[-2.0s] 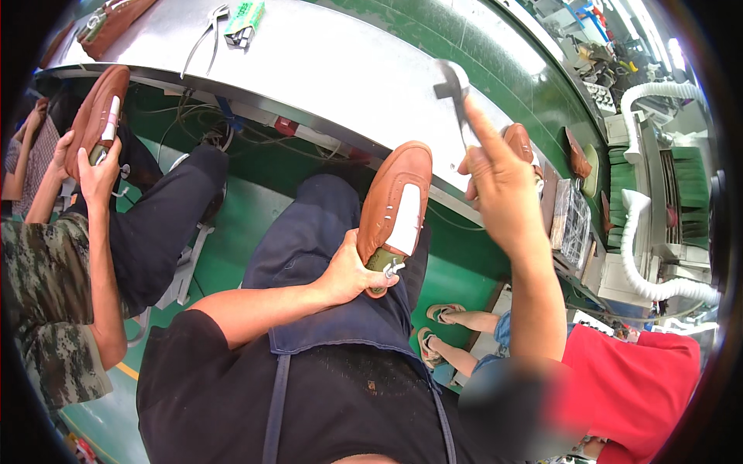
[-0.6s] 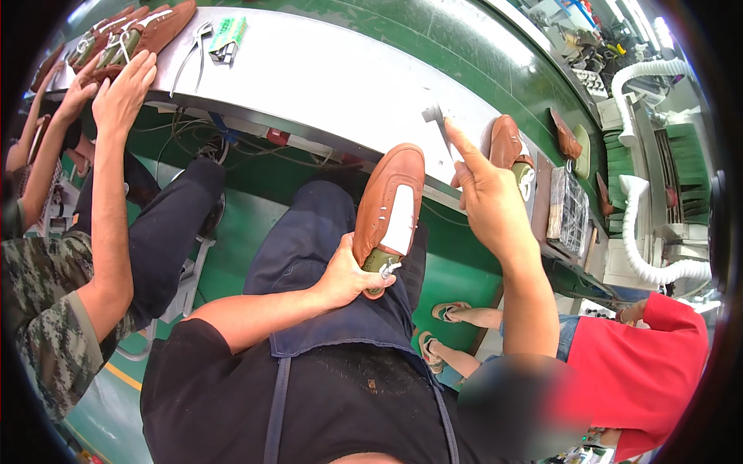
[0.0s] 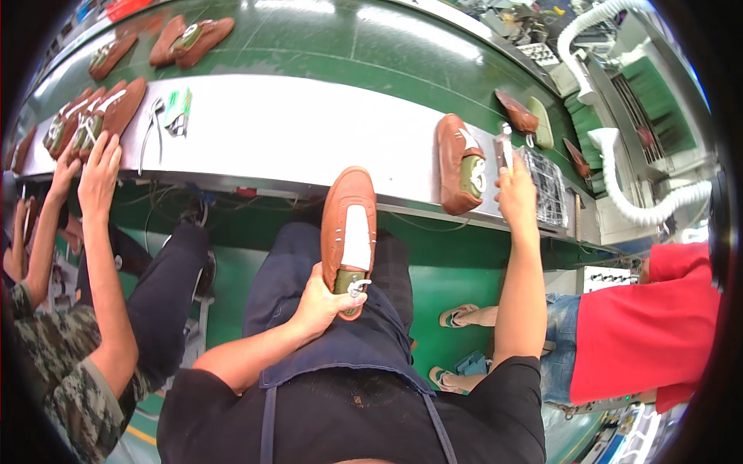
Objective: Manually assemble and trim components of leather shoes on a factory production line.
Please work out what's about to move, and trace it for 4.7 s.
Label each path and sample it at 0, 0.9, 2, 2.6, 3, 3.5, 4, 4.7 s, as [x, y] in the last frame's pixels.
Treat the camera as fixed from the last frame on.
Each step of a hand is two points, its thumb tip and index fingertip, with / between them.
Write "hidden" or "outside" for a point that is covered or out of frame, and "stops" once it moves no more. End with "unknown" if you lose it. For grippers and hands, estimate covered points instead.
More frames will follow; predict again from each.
brown leather shoe on green last: [349, 235] [331, 171] [266, 43] stops
brown leather shoe on green last: [460, 164] [378, 160] [300, 40] stops
yellow-handled lasting pliers: [505, 153] [477, 176] stops
left hand: [368, 296]/[356, 268] [362, 209]/[356, 203] [321, 106]/[310, 90] [313, 115]/[304, 99] [320, 136]/[311, 114] [289, 242]/[277, 209] [285, 273]/[275, 253] [307, 342]/[304, 341]
right hand: [505, 170]/[512, 151] [375, 210]/[408, 160] [366, 132]/[372, 118] [360, 140]/[363, 126] [370, 164]/[373, 147] [412, 297]/[419, 292] [394, 352]/[389, 353] [397, 376]/[390, 380]

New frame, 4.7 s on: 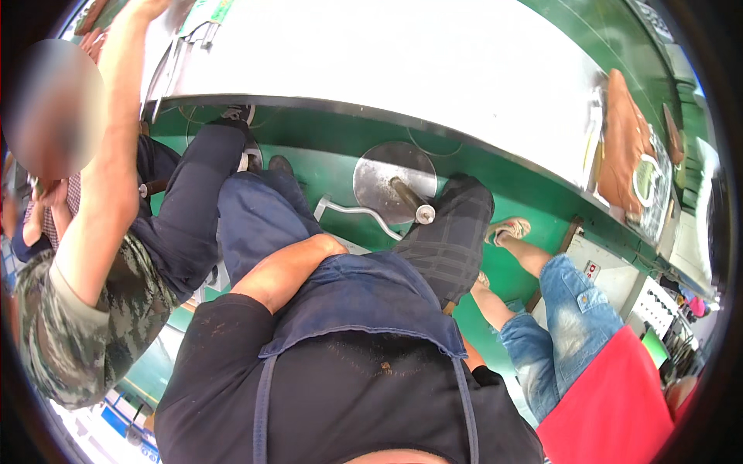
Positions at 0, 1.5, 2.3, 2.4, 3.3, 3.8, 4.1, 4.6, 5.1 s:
left hand: [350, 265]/[348, 261] [382, 239]/[378, 230] [393, 235]/[390, 224] [395, 235]/[392, 222] [385, 213]/[379, 203] [387, 212]/[381, 204] [382, 217]/[375, 208] [419, 229]/[419, 214] [504, 163]/[527, 133]
right hand: [435, 317]/[427, 319] [468, 281]/[464, 277] [415, 251]/[418, 242] [413, 251]/[417, 241] [422, 214]/[419, 207] [423, 217]/[419, 211] [421, 217]/[416, 212] [464, 221]/[462, 213] [623, 167]/[635, 166]

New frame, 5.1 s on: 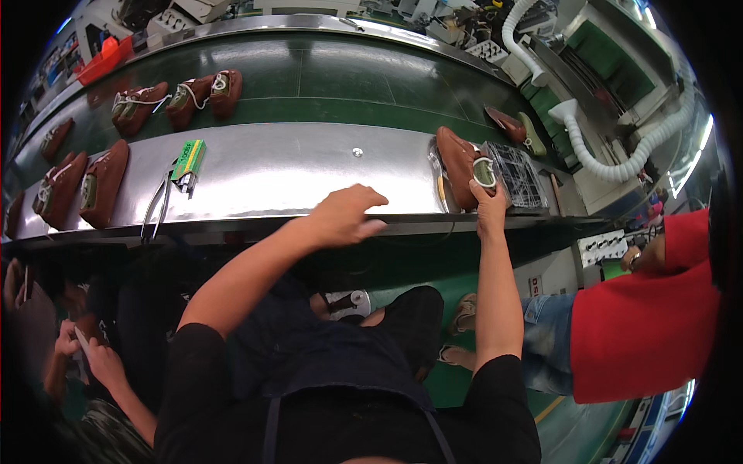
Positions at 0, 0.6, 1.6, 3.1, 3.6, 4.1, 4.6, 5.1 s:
yellow-handled lasting pliers: [438, 176] [442, 180] [280, 151] [269, 148] stops
brown leather shoe on green last: [464, 168] [465, 166] [449, 169] [370, 164] [370, 164] [370, 164] [369, 160] [352, 199]
brown leather shoe on green last: hidden hidden hidden [435, 140] [435, 140] [435, 140] [418, 167] [406, 196]
left hand: [380, 225]/[387, 201] [437, 220]/[445, 206] [263, 156]/[256, 157] [244, 153]/[237, 157] [248, 154]/[241, 157] [266, 153]/[264, 148] [390, 172]/[357, 165] [370, 235]/[337, 219]
right hand: [475, 183]/[488, 176] [476, 181]/[481, 178] [447, 181]/[464, 176] [429, 168]/[428, 170] [424, 173]/[425, 175] [469, 174]/[469, 169] [406, 191]/[418, 182] [382, 253]/[398, 227]

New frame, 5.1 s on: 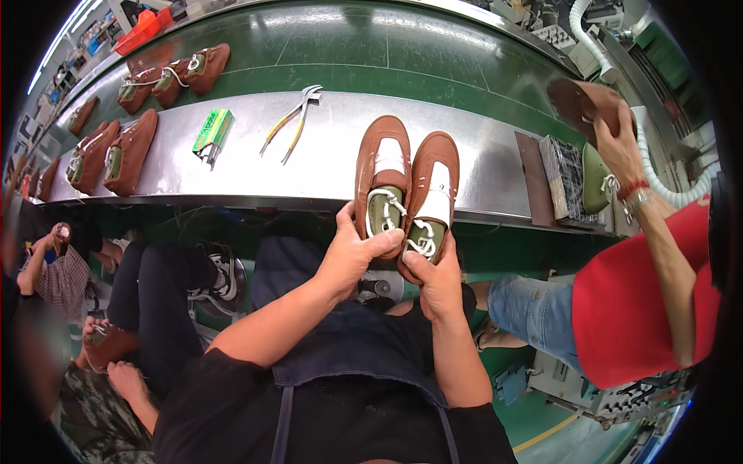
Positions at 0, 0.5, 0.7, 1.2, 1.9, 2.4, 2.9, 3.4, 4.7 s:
yellow-handled lasting pliers: [294, 119] [294, 119] [294, 119] [294, 119] [294, 119] [294, 119] [303, 116] [401, 161] [389, 213]
brown leather shoe on green last: [383, 183] [353, 234] [349, 237] [345, 240] [350, 239] [360, 241] [350, 257] stops
brown leather shoe on green last: [431, 200] [389, 235] [374, 234] [382, 231] [367, 202] [347, 132] stops
left hand: [394, 230]/[365, 203] [358, 299]/[340, 251] [352, 304]/[331, 254] [351, 307]/[329, 254] [354, 307]/[334, 254] [357, 311]/[341, 256] [349, 321]/[337, 268] [349, 321]/[337, 268] [356, 323]/[330, 255]
right hand: [407, 252]/[434, 220] [381, 305]/[410, 256] [379, 311]/[411, 256] [374, 306]/[410, 255] [426, 275]/[439, 235] [486, 152]/[496, 130] [281, 152]/[288, 125] [396, 165]/[400, 159] [389, 219]/[389, 191]

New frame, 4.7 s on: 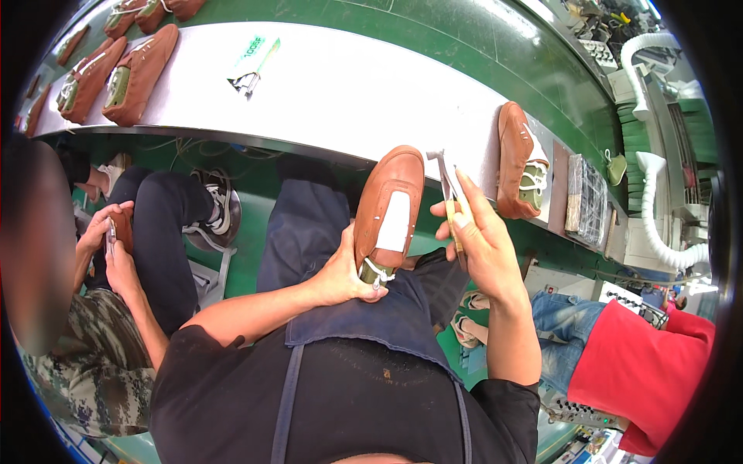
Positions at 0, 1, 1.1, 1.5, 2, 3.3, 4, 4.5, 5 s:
yellow-handled lasting pliers: [450, 197] [437, 171] [480, 126] [475, 117] [429, 169] [451, 146] [441, 177] [495, 166] [440, 193]
right hand: [458, 209]/[455, 176] [460, 197]/[451, 150] [480, 187]/[485, 137] [465, 186]/[458, 133] [454, 192]/[439, 151] [462, 196]/[449, 146] [461, 207]/[456, 159] [474, 208]/[491, 160] [452, 218]/[455, 176]

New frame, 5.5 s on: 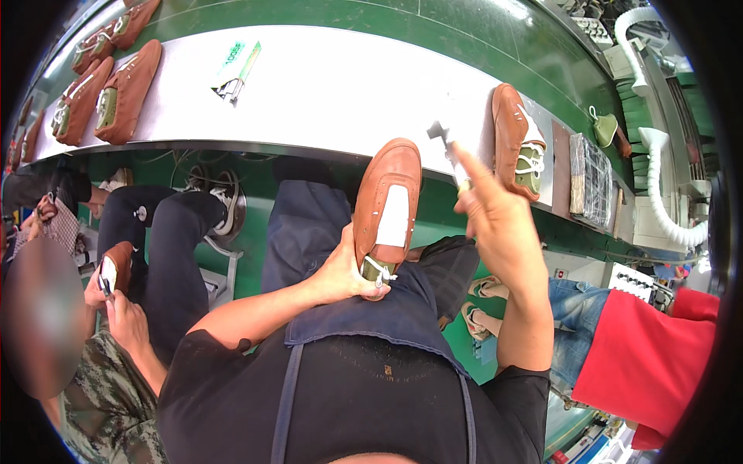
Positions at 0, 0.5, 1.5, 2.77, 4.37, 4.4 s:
yellow-handled lasting pliers: [453, 160] [472, 108] [413, 153] [468, 135] [542, 169] [542, 169]
right hand: [470, 193]/[461, 146] [471, 176]/[457, 130] [450, 183]/[425, 143] [468, 186]/[449, 140] [541, 158]/[550, 145] [542, 155]/[550, 142]

